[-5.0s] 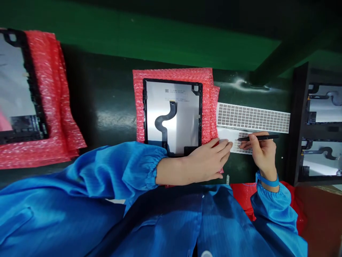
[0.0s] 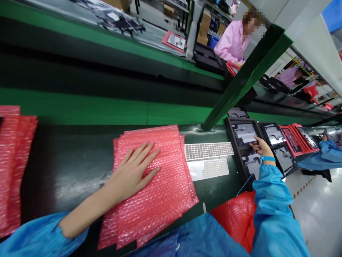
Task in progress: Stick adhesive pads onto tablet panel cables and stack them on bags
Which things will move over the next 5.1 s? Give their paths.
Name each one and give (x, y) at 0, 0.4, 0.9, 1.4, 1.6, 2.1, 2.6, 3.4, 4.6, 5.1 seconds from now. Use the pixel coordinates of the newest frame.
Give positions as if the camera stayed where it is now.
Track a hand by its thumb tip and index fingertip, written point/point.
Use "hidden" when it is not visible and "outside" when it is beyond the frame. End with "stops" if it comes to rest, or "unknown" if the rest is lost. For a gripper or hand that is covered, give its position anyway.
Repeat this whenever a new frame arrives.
black tweezers: (255, 143) (252, 143) (240, 149) (219, 159) (207, 165) (186, 164) (199, 136) (199, 136) (190, 141) (190, 141)
tablet panel with flex cable: (244, 134) (243, 131) (250, 128) (241, 143) (177, 164) (156, 164) (156, 159) stops
left hand: (157, 170)/(160, 151) (162, 167)/(160, 146) (166, 159)/(162, 147) (152, 154)/(154, 139) (135, 148)/(132, 130) (139, 149)/(131, 132) (199, 178)/(193, 159) (196, 182)/(191, 159) (181, 176)/(178, 157) (182, 176)/(177, 156)
right hand: (253, 135)/(252, 138) (254, 134)/(251, 136) (252, 128)/(251, 130) (250, 158)/(249, 159) (193, 169)/(198, 170) (176, 169)/(188, 172) (196, 133)/(195, 140) (193, 135)/(194, 140) (186, 139)/(185, 144) (185, 139)/(185, 144)

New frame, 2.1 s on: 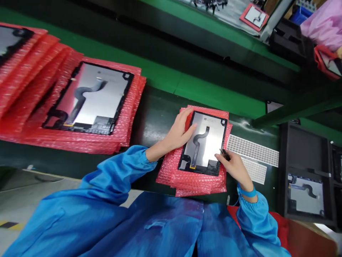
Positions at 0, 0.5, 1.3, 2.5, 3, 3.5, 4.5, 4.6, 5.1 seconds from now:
black tweezers: (225, 154) (248, 133) (246, 134) (237, 134) (237, 135) (241, 134) (254, 168) stops
left hand: (196, 125)/(193, 109) (234, 174)/(232, 152) (227, 175)/(230, 152) (218, 163)/(220, 145) (219, 163)/(220, 144) (218, 163)/(219, 144) (224, 195)/(230, 172) stops
right hand: (216, 155)/(223, 162) (246, 130)/(240, 135) (241, 130)/(239, 135) (234, 131)/(230, 136) (234, 131)/(230, 136) (240, 129)/(235, 134) (247, 165)/(245, 167) (248, 164)/(245, 166) (250, 163)/(247, 166)

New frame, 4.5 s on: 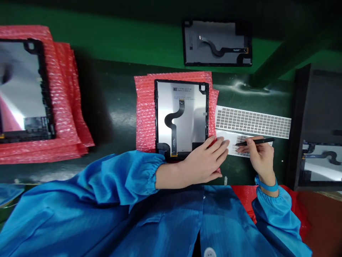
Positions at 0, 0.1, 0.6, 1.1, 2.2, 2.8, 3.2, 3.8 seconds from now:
black tweezers: (255, 142) (255, 141) (255, 140) (258, 137) (172, 83) (173, 84) (171, 84) (217, 107)
left hand: (222, 174)/(227, 150) (221, 173)/(227, 150) (223, 173)/(228, 149) (224, 172)/(229, 149) (192, 144)/(192, 122) (189, 142)/(192, 123) (191, 151)/(190, 125) (158, 120)/(152, 120)
right hand: (246, 140)/(245, 142) (247, 139)/(245, 141) (249, 137)/(247, 140) (253, 134)/(251, 138) (158, 77)/(171, 90) (161, 80)/(171, 93) (159, 81)/(170, 93) (215, 99)/(214, 106)

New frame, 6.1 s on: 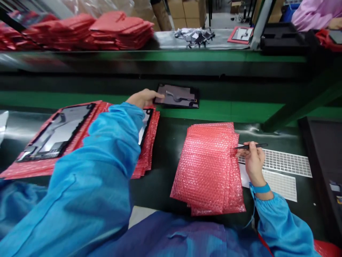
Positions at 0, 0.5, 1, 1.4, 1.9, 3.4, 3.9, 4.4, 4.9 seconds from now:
black tweezers: (250, 146) (265, 146) (258, 143) (257, 143) (256, 141) (240, 146) (259, 145) (280, 176) (277, 180)
tablet panel with flex cable: (177, 96) (199, 152) (207, 162) (208, 155) stops
left hand: (167, 89)/(165, 91) (200, 126)/(202, 122) (207, 138)/(211, 132) (237, 177)/(238, 164) (235, 176)/(238, 165) (227, 180)/(225, 158) (227, 178)/(225, 156) (255, 209)/(255, 183) (252, 210)/(253, 184)
right hand: (253, 142)/(246, 144) (266, 141)/(260, 143) (251, 140)/(251, 143) (250, 140)/(250, 144) (250, 138)/(251, 143) (236, 143)/(236, 148) (255, 142)/(253, 146) (274, 171)/(272, 175) (268, 178)/(266, 179)

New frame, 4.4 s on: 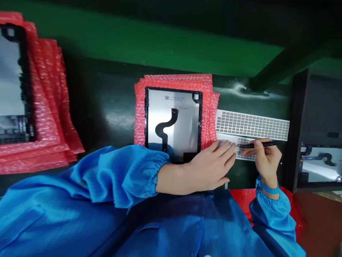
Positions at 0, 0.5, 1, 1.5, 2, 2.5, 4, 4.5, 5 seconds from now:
black tweezers: (259, 145) (255, 148) (255, 146) (229, 117) (171, 98) (172, 100) hidden (254, 128) outside
tablet panel with flex cable: (173, 124) (173, 124) (173, 124) (173, 124) (173, 124) (173, 124) (95, 89) hidden hidden
pink bubble wrap bag: (174, 127) (174, 127) (174, 127) (174, 127) (174, 127) (174, 127) (105, 99) hidden hidden
left hand: (230, 175)/(232, 152) (226, 175)/(230, 152) (225, 175)/(230, 152) (187, 156)/(197, 140) (184, 165)/(186, 129) (184, 165)/(184, 136) (27, 79)/outside unknown
right hand: (255, 140)/(252, 143) (247, 146)/(245, 147) (251, 143)/(247, 146) (221, 112)/(221, 119) (156, 93)/(165, 102) (158, 94)/(167, 104) unknown

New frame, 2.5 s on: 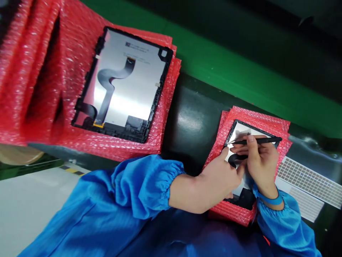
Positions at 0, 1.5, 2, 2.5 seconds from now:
black tweezers: (255, 141) hidden (320, 192) outside
tablet panel with flex cable: (248, 163) (206, 117) hidden hidden
pink bubble wrap bag: (248, 165) (206, 125) hidden hidden
left hand: (230, 194)/(236, 165) (172, 101)/(174, 62) unknown

